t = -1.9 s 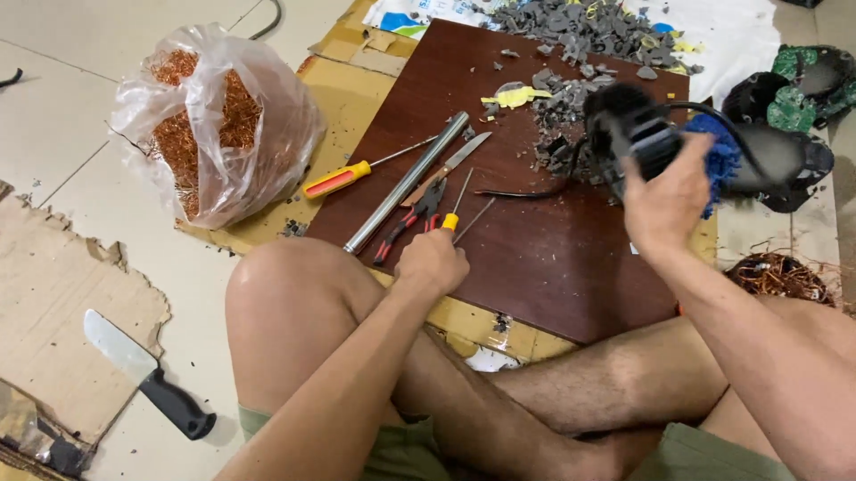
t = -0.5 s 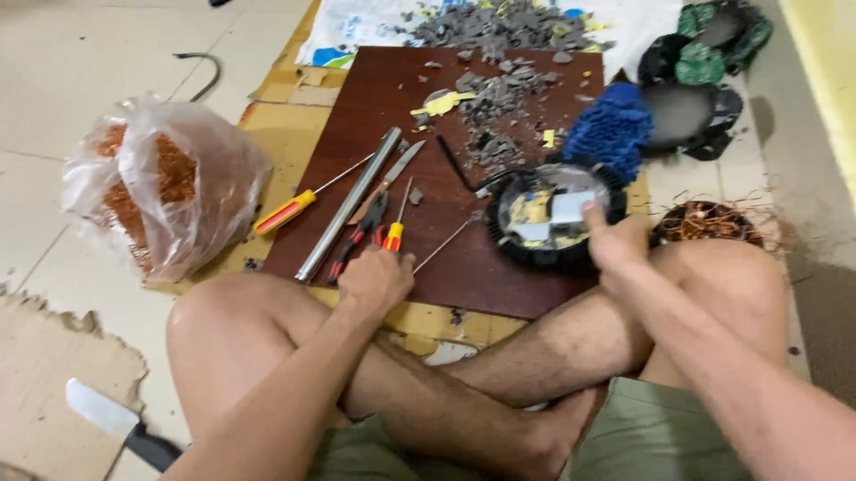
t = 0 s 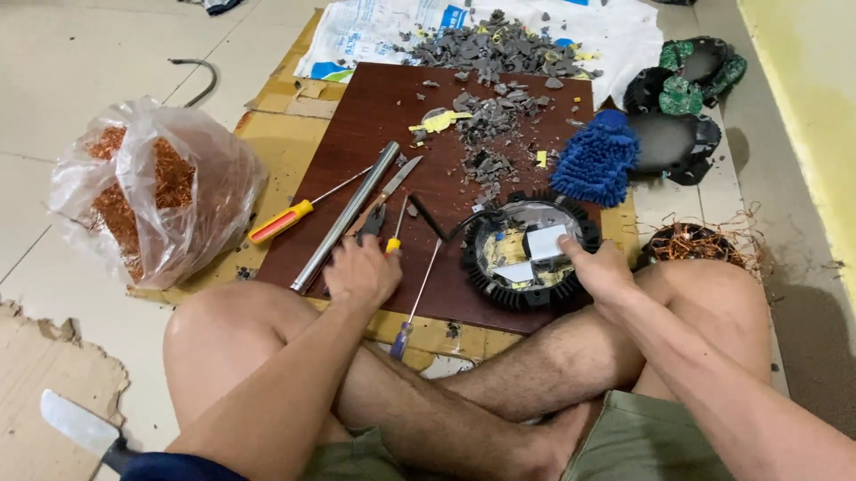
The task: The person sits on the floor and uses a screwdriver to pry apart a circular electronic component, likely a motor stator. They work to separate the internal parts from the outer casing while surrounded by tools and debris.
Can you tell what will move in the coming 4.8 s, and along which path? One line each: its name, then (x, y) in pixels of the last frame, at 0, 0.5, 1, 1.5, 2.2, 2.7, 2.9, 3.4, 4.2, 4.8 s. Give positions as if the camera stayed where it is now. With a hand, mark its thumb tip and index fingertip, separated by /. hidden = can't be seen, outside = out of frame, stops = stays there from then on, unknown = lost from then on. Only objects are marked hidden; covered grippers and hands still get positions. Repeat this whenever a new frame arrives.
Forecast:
round black finned motor casing: (530, 251) (534, 255) (539, 271) (544, 278) (542, 280) (542, 280) (542, 280) (542, 280) (545, 280) (534, 282)
red and black pliers: (364, 232) (365, 252) (447, 266) (432, 263) (443, 261) (436, 257) (435, 259) (432, 260) (464, 293) (472, 293)
left hand: (398, 256)/(372, 251) (350, 256)/(348, 265) (449, 251)/(426, 264) (467, 270)/(436, 260) (451, 266)/(440, 262) (451, 261)/(438, 260) (448, 262)/(436, 263) (455, 268)/(430, 260) (486, 294)/(481, 304) (494, 280)/(498, 280)
right hand: (561, 233)/(604, 245) (552, 223)/(578, 246) (561, 243)/(584, 241) (562, 256)/(581, 245) (561, 259)/(580, 247) (560, 260)/(578, 247) (561, 261)/(579, 247) (560, 260)/(578, 247) (558, 258)/(577, 246) (548, 261)/(563, 244)

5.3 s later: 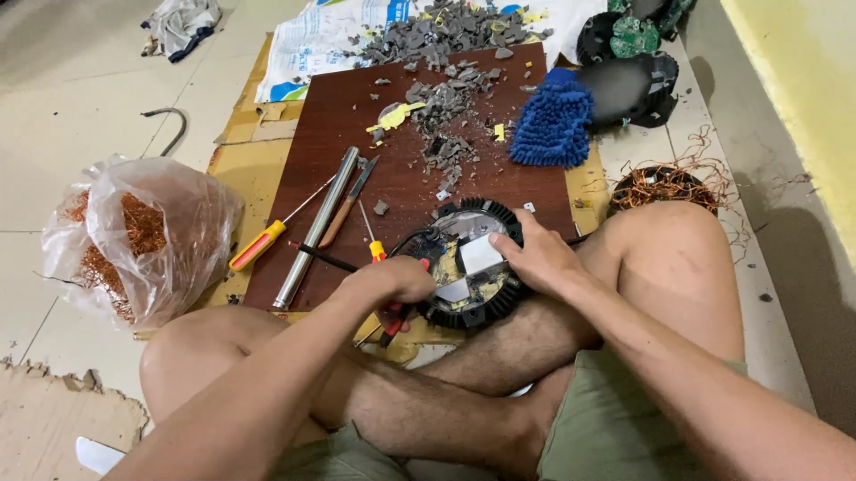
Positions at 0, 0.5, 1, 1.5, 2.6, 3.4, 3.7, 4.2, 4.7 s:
round black finned motor casing: (472, 263) (468, 263) (470, 245) (461, 236) (445, 247) (445, 247) (452, 248) (463, 247) (465, 246)
red and black pliers: (405, 302) (407, 296) (412, 275) (434, 296) (335, 261) (321, 280) stops
short yellow and red screwdriver: (376, 249) (376, 249) (376, 249) (376, 249) (376, 249) (324, 283) (302, 276) (339, 278) (346, 278)
left hand: (430, 305)/(413, 318) (410, 312)/(399, 304) (408, 296)/(398, 288) (435, 315)/(433, 306) (348, 276)/(322, 255) (386, 293)/(368, 281) (366, 280)/(353, 274) (376, 303)/(378, 306) (370, 308)/(372, 311)
right hand: (497, 233)/(516, 212) (487, 240)/(507, 214) (499, 214)/(521, 195) (486, 273)/(476, 249) (594, 170)/(605, 165) (418, 196)/(459, 157) (400, 240)/(447, 178) (427, 249)/(461, 179) (438, 253)/(480, 176)

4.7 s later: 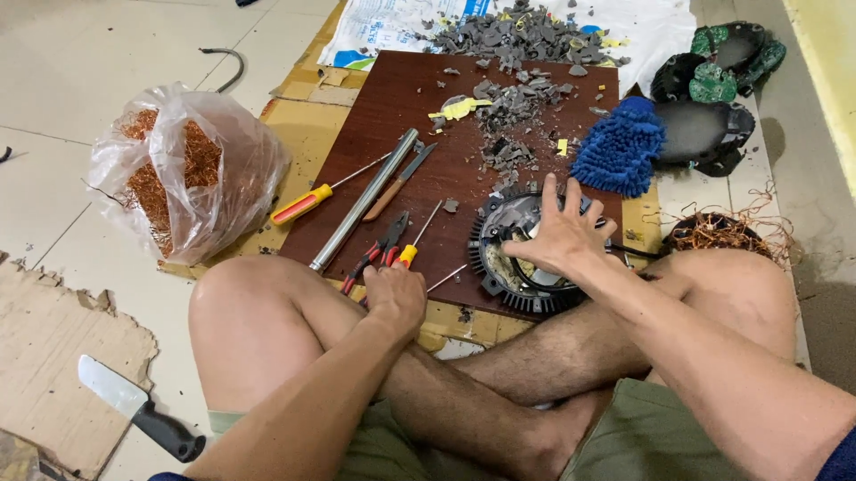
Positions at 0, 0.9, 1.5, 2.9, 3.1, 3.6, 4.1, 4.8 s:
round black finned motor casing: (538, 249) (552, 239) (555, 239) (563, 238) (558, 240) (557, 241) (547, 246) (542, 248)
purple-handled screwdriver: (435, 286) (434, 293) (438, 289) (453, 282) (458, 274) hidden hidden (454, 263)
left hand: (406, 290)/(404, 293) (432, 309)/(432, 300) (438, 308)/(441, 292) (447, 291)/(453, 280) (446, 297)/(455, 296) (473, 274)/(478, 283) (450, 286)/(452, 289) (425, 281)/(428, 291)
right hand: (494, 250)/(550, 184) (521, 258)/(590, 178) (560, 258)/(607, 191) (600, 206)/(603, 181) (599, 211)/(597, 177) (590, 214)/(587, 183) (577, 224)/(574, 192) (579, 229)/(573, 192)

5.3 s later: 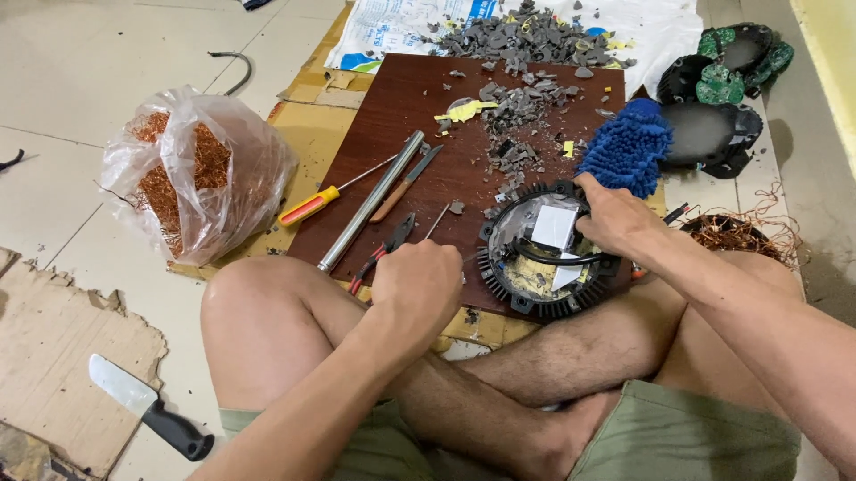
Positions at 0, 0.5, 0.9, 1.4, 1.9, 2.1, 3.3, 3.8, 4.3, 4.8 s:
purple-handled screwdriver: (465, 259) (443, 270) (447, 269) (449, 260) (452, 252) (446, 251) (442, 248) (445, 256) stops
left hand: (433, 281)/(440, 289) (420, 285)/(428, 291) (424, 284)/(428, 291) (450, 262)/(450, 273) (439, 258)/(439, 260) (438, 251)/(447, 255) (429, 251)/(439, 246) (438, 254)/(418, 279) (442, 258)/(428, 278) (438, 265)/(428, 278)
right hand: (588, 227)/(577, 189) (581, 229)/(575, 194) (579, 230)/(574, 194) (565, 221)/(554, 185) (576, 228)/(563, 194) (577, 229)/(568, 195) (572, 222)/(567, 187) (575, 226)/(569, 193) (588, 211)/(586, 184) (504, 245)/(502, 225)

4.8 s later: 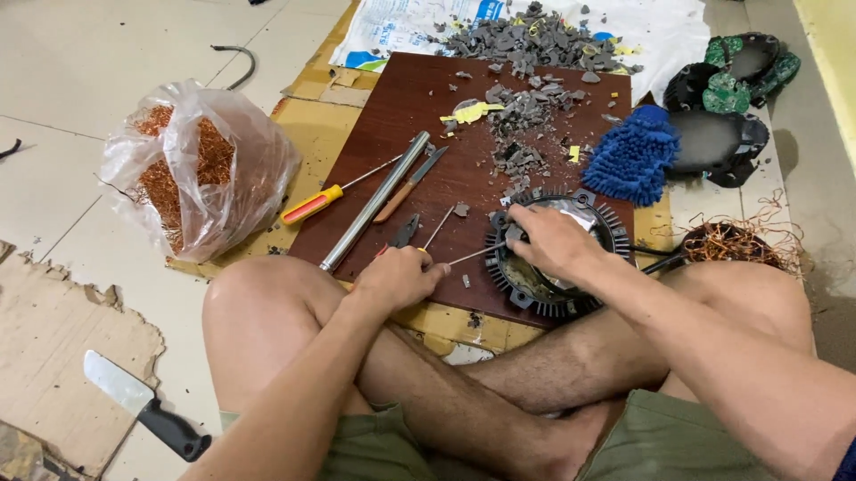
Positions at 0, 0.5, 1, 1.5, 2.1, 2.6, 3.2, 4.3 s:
round black finned motor casing: (558, 251) (557, 252) (555, 251) (558, 253) (546, 247) (553, 251) (543, 259) (541, 260)
purple-handled screwdriver: (452, 263) (443, 270) hidden hidden (468, 241) (463, 246) (457, 253) (458, 261)
gray resin chunk: (515, 235) (572, 106) hidden hidden hidden hidden hidden hidden
left hand: (444, 268)/(433, 281) (447, 279)/(447, 267) (477, 285)/(479, 292) (492, 259)/(489, 263) (457, 240)/(468, 244) (471, 262)/(470, 258) (448, 256)/(456, 257) (448, 264)/(458, 262)
right hand: (511, 250)/(509, 230) (565, 129)/(598, 103) (561, 213)/(588, 208) (558, 214)/(583, 207) (574, 200)/(584, 202) (573, 204)/(582, 208) (567, 206)/(577, 205) (564, 206)/(575, 214)

